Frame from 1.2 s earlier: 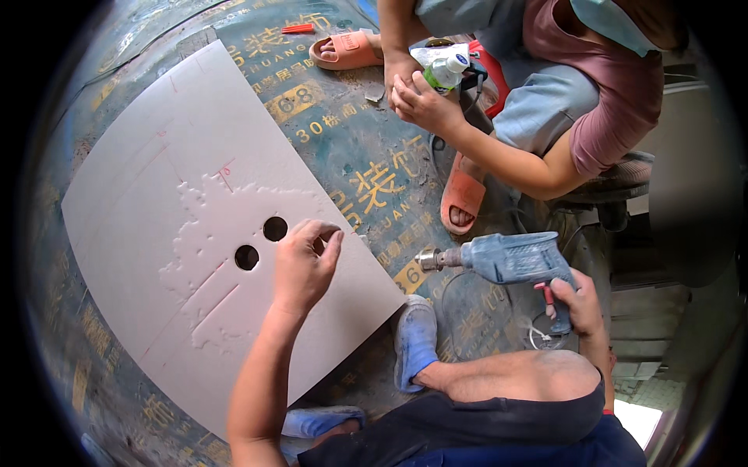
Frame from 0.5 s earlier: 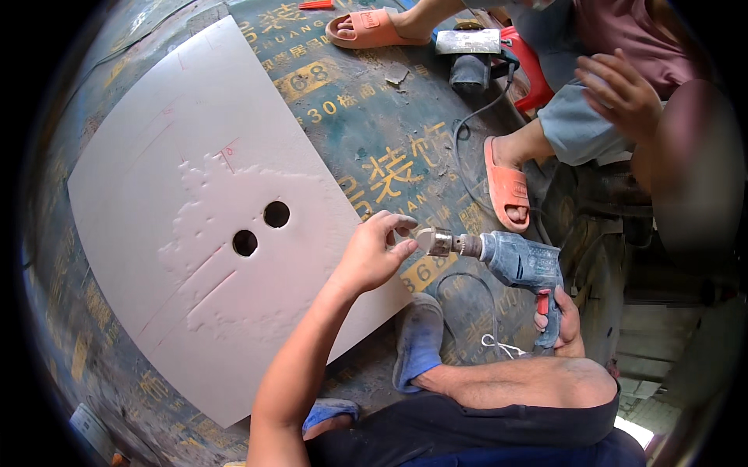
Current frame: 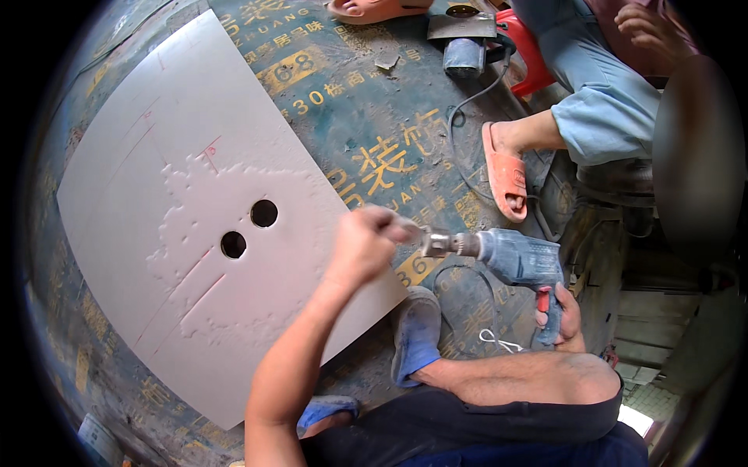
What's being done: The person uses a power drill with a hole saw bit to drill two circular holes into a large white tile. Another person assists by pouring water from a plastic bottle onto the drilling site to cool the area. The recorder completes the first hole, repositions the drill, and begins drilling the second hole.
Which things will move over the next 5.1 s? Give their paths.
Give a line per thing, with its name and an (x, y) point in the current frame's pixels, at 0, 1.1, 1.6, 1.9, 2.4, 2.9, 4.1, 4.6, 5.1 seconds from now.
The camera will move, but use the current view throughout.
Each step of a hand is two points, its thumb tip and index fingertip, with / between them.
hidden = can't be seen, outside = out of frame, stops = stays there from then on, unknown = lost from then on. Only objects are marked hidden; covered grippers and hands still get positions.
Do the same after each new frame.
blue-gray power drill with hole saw bit: (517, 258) (472, 189) outside (196, 406) (111, 260) (119, 301) (229, 178) stops
left hand: (387, 225)/(386, 220) (448, 196)/(448, 104) unknown
right hand: (562, 282)/(543, 289) (559, 264)/(536, 193) outside outside (78, 401)/(149, 369) (104, 403)/(150, 377) (212, 263)/(256, 239) (205, 250)/(247, 230) (222, 263)/(259, 231)

